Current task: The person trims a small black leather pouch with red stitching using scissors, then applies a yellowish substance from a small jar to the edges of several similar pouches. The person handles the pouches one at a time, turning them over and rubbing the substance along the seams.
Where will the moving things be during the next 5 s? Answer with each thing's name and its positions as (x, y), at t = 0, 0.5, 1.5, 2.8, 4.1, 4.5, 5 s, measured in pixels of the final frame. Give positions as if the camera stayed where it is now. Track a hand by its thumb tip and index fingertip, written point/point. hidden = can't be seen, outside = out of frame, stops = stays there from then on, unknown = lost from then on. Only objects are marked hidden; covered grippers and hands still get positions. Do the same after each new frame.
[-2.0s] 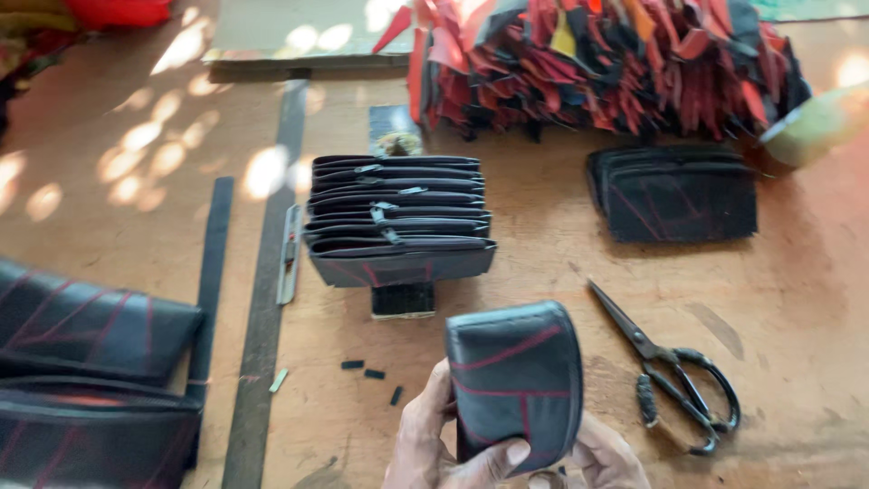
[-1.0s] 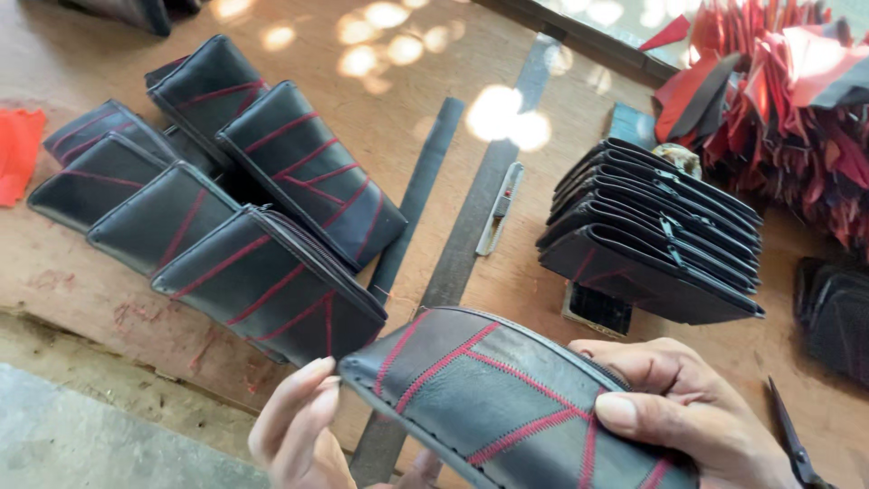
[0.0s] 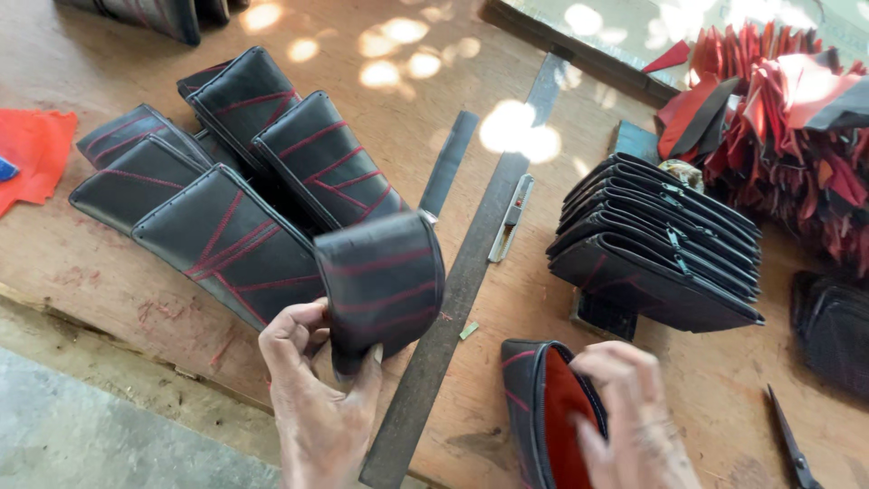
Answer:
black red-stitched pouch with red lining: (550, 414) (606, 440) (620, 449) (394, 268) stops
large black red-stitched pouch: (380, 288) (514, 437) (515, 424) (257, 327) (253, 300) stops
left hand: (388, 351)/(318, 304) (502, 460)/(504, 392) (514, 471)/(505, 374) (327, 356)/(203, 363) outside outside outside
right hand: (573, 418)/(580, 358) (602, 406)/(591, 377) (603, 397)/(589, 372) (573, 429)/(544, 384) outside outside outside

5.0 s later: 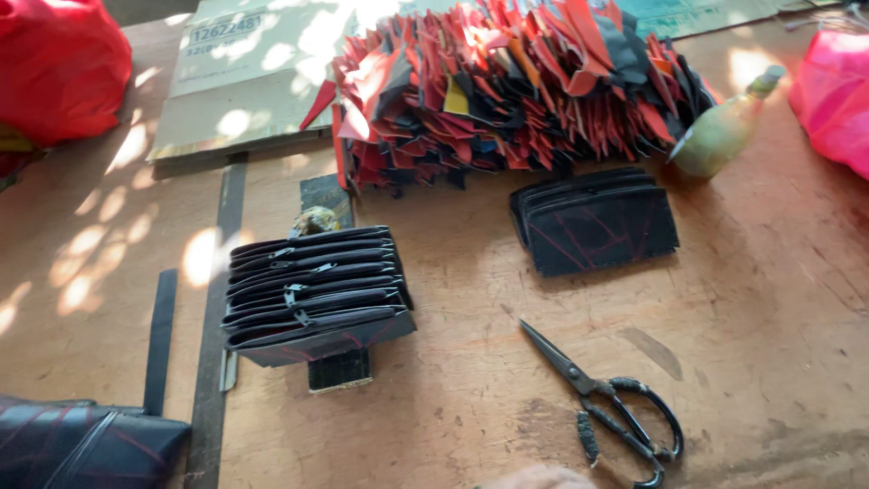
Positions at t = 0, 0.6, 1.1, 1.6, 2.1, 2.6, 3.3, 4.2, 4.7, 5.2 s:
small glass jar of yellow glue: (318, 225) (309, 222) (317, 160) (456, 419) (458, 427) (447, 426) stops
glue-crusted round jar lid: (316, 220) (309, 215) (325, 142) (463, 422) (462, 425) (447, 427) stops
yellowish bottle with white cap: (720, 133) (720, 133) (720, 133) (720, 133) (720, 133) (720, 133) (720, 133) (720, 133) (720, 132) (639, 92)
left hand: outside/(618, 473) (351, 281)/(317, 236) (356, 280)/(322, 236) (357, 275)/(329, 233) (361, 273)/(333, 230) (389, 303)/(347, 242) (373, 299)/(315, 247) (358, 287)/(314, 236) (348, 272)/(308, 239) (348, 274)/(320, 240)
right hand: outside/(550, 464) (305, 219)/(316, 187) (329, 145)/(338, 138) (458, 437)/(453, 390) (467, 439)/(461, 366) (370, 421)/(370, 359) (418, 485)/(406, 468) (458, 471)/(446, 452) (723, 136)/(775, 74) (641, 59)/(678, 30)

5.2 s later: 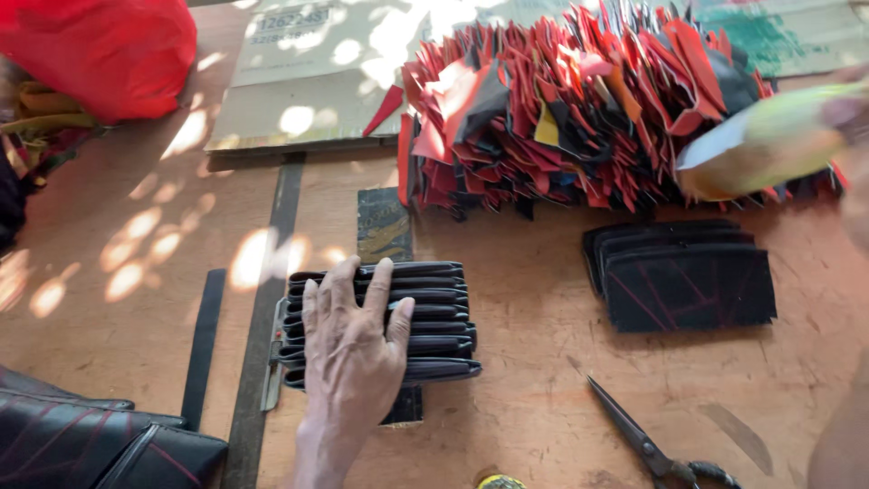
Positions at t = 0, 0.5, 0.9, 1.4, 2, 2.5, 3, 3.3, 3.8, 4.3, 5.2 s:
yellowish bottle with white cap: (760, 143) (371, 222) (368, 215) (361, 219) stops
stack of black red-stitched pouches: (680, 276) (680, 276) (680, 276) (679, 278) (716, 237) outside outside outside outside stops
small black zippered pouch: (421, 369) (421, 369) (421, 369) (421, 369) (421, 369) (421, 369) (421, 369) (421, 369) (353, 393) (377, 416) (362, 434)
left hand: (409, 303)/(381, 262) (415, 296)/(377, 254) (404, 292)/(366, 255) (460, 360)/(447, 309) outside/(410, 426) outside outside/(296, 472) outside/(266, 480) (338, 440)/(302, 382) (275, 389)/(275, 351) (418, 440)/(413, 412)
right hand: (783, 110)/(835, 82) (354, 216)/(355, 179) (343, 235)/(348, 160) (650, 300)/(609, 215) (663, 266)/(671, 213) outside (504, 435)/(495, 358) (494, 422)/(480, 375) (415, 397)/(383, 353) (366, 392)/(352, 373) (370, 400)/(371, 398)

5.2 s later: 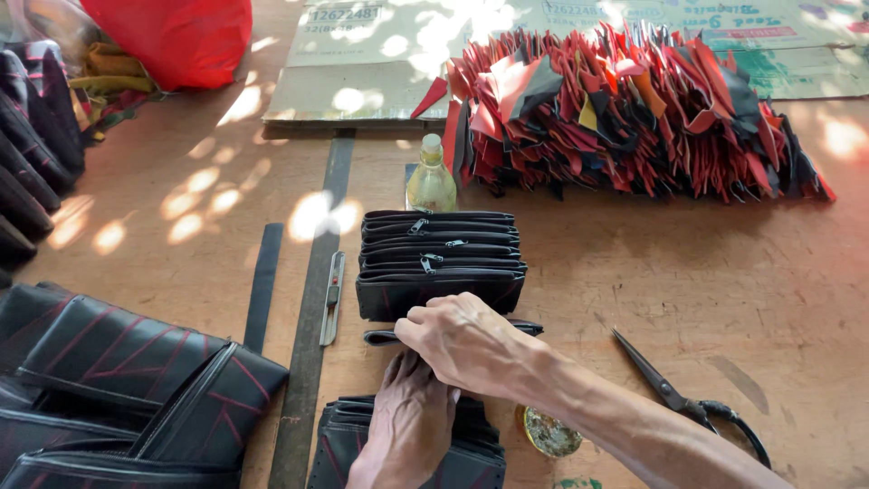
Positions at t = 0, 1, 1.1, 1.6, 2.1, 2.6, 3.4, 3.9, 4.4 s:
small black zippered pouch: (455, 333) (622, 265) (578, 210) stops
small black zippered pouch: (440, 292) (440, 292) (440, 292) (446, 317) (649, 234) (632, 281) (563, 242) stops
small black zippered pouch: hidden hidden hidden (443, 285) (443, 285) (443, 285) (442, 283) (426, 279) (625, 282)
left hand: (455, 389)/(449, 366) (475, 396)/(455, 331) (481, 395)/(460, 329) (482, 382)/(471, 345) (479, 388)/(467, 324) (476, 388)/(466, 326) (483, 384)/(468, 343) (479, 383)/(468, 332) (475, 390)/(467, 327)
right hand: (423, 342)/(424, 341) (602, 247)/(605, 200) (536, 263)/(536, 222) (372, 343)/(380, 322) (689, 223)/(691, 184) (588, 244)/(571, 228) (396, 304)/(360, 254) (440, 278)/(442, 274) (601, 267)/(584, 229)

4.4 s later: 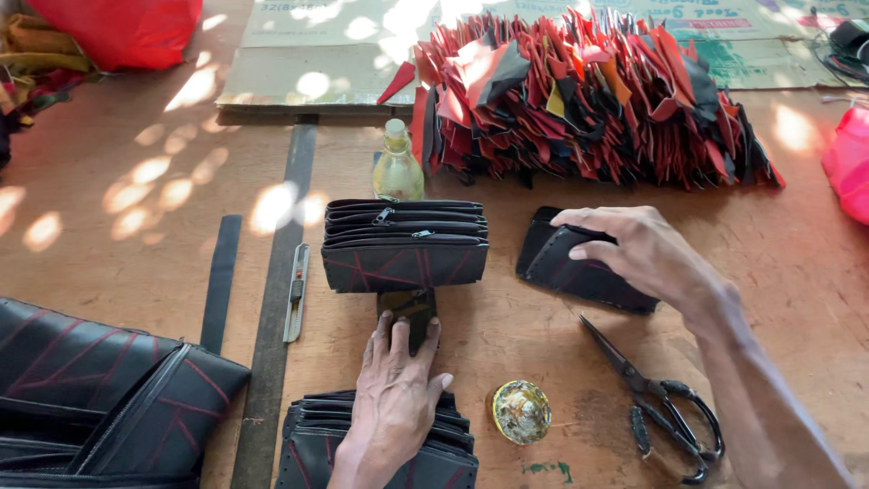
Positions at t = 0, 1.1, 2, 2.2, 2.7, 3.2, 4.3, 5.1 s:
small glass jar of yellow glue: (516, 410) (516, 410) (516, 410) (516, 410) (516, 410) (516, 410) hidden outside
glue-crusted round jar lid: (521, 410) (521, 410) (521, 410) (521, 410) (521, 410) (521, 410) hidden (561, 488)
small black zippered pouch: (532, 244) (532, 244) (532, 244) (532, 244) (532, 244) (598, 248) hidden (561, 210)
small black zippered pouch: (591, 269) (589, 273) (573, 261) (592, 262) (622, 325) (643, 347) hidden (563, 249)
left hand: (446, 380)/(436, 317) (449, 386)/(436, 321) (451, 396)/(439, 330) (450, 393)/(437, 327) (569, 331)/(573, 306) (590, 223)/(580, 205) (664, 257)/(717, 173) (545, 485)/(546, 446)
right hand: (568, 255)/(551, 217) (582, 274)/(592, 235) (582, 248)/(587, 234) (584, 253)/(589, 239) (660, 331)/(639, 304) (687, 373)/(663, 346) (595, 246)/(592, 188) outside/(544, 439)

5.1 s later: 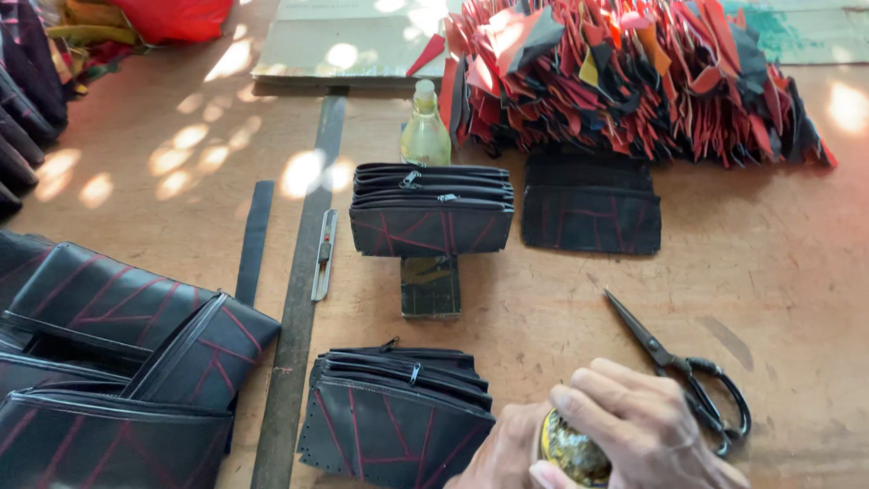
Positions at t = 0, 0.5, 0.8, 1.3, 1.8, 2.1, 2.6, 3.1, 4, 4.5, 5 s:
small glass jar of yellow glue: (568, 446) (591, 437) (566, 390) (542, 327) stops
glue-crusted round jar lid: (577, 443) (575, 335) (574, 297) (587, 282) stops
small black pouch with punched edges: (391, 435) (391, 435) (391, 435) (381, 432) (377, 450) (418, 390) (393, 409) (406, 382) (435, 397) (428, 370) (428, 374)
left hand: (562, 447)/(564, 411) (611, 480)/(595, 408) (573, 405)/(560, 353) (492, 466)/(492, 389) (447, 452)/(434, 406) (412, 400)/(397, 360) (412, 409)/(391, 380) (446, 389)/(441, 352) (468, 404)/(461, 372) (443, 383)/(435, 361) (428, 364)/(428, 325)

